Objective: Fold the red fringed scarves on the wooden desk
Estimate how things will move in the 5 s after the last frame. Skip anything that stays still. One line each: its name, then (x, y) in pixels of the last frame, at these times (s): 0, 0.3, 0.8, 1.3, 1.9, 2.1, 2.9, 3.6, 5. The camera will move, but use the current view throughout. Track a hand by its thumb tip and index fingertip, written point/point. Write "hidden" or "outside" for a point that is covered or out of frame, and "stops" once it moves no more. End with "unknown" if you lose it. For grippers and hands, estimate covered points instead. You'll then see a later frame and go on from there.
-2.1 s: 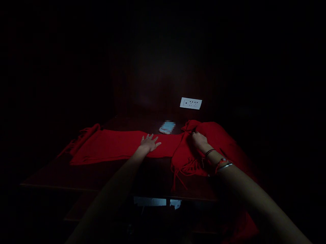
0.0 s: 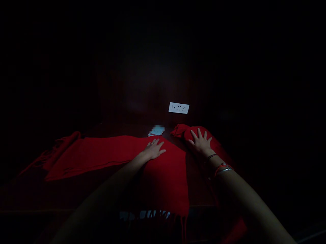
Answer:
red fringed scarf: (143, 150) (141, 150) (137, 150) (135, 150) (139, 150) (140, 151) (144, 147) (143, 149) (140, 152)
left hand: (167, 150)/(164, 142) (163, 147)/(160, 140) (142, 146)/(139, 142) unknown
right hand: (189, 139)/(192, 130) (186, 140)/(188, 130) (161, 144)/(163, 138) (158, 150)/(155, 153) (157, 152)/(161, 143) (160, 153)/(162, 147) (177, 139)/(176, 139) (153, 154)/(152, 155) (158, 153)/(162, 146)

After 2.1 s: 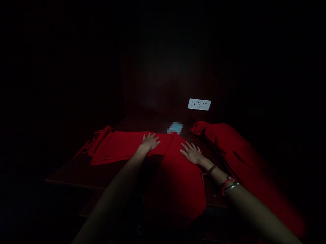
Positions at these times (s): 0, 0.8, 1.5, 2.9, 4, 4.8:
left hand: (160, 141)/(158, 137) (167, 141)/(165, 135) (163, 139)/(164, 137) (178, 142)/(180, 136) (173, 140)/(171, 135) (140, 135)/(132, 133)
right hand: (180, 150)/(182, 144) (197, 136)/(196, 136) (175, 150)/(173, 151) (178, 149)/(181, 142) (179, 150)/(182, 140) (176, 153)/(177, 143)

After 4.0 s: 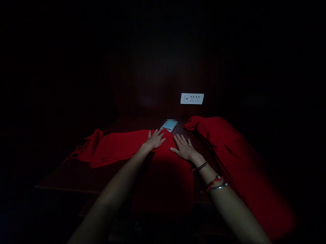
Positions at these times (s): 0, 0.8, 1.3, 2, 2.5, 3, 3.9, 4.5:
red fringed scarf: (153, 147) (153, 147) (153, 147) (153, 147) (149, 146) (148, 146) (155, 157) (173, 164)
left hand: (166, 138)/(164, 133) (132, 135)/(124, 134) (161, 144)/(162, 138) (158, 144)/(156, 138) (107, 136)/(98, 129) (97, 131)/(97, 127) (139, 143)/(140, 138) (155, 147)/(152, 137)
right hand: (170, 148)/(175, 137) (167, 151)/(169, 141) (167, 151)/(170, 141) (169, 150)/(172, 141) (156, 146)/(158, 137) (146, 151)/(149, 142) (158, 142)/(157, 141) unknown

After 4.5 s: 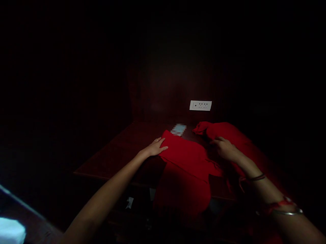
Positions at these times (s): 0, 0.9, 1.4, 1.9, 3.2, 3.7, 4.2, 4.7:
red fringed scarf: (184, 161) (186, 151) (194, 150) (191, 155) (183, 154) (182, 151) (182, 154) (181, 155)
left hand: (167, 147)/(165, 138) (161, 136)/(157, 132) (186, 157)/(181, 135) (175, 151)/(172, 143) (171, 149)/(170, 139) (170, 150)/(168, 140) (169, 147)/(169, 141) (165, 142)/(165, 139)

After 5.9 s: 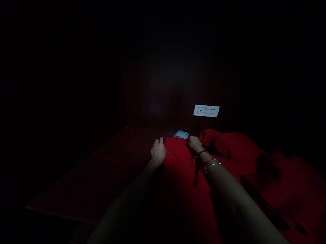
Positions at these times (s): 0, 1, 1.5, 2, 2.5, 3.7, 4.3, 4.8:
red fringed scarf: (181, 166) (183, 166) (181, 165) (179, 166) (181, 167) (169, 163) stops
left hand: (164, 145)/(163, 138) (162, 150)/(162, 145) (165, 146)/(166, 146) (166, 147)/(163, 143) (171, 149)/(171, 141) (157, 153)/(156, 145) (170, 150)/(170, 142) (167, 156)/(166, 146)
right hand: (189, 141)/(189, 142) (201, 151)/(200, 151) (196, 142)/(195, 142) (190, 151)/(192, 147) (194, 152)/(195, 148) (220, 190)/(218, 163) (223, 156)/(220, 144) (208, 166)/(209, 148)

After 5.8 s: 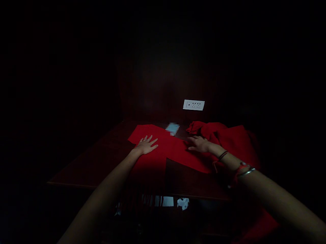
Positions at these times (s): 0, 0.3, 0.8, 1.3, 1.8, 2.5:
right hand: (190, 146)/(189, 137) (179, 144)/(180, 139) (162, 147)/(164, 141) (164, 148)/(167, 141) (163, 155)/(161, 152) (165, 154)/(164, 152)

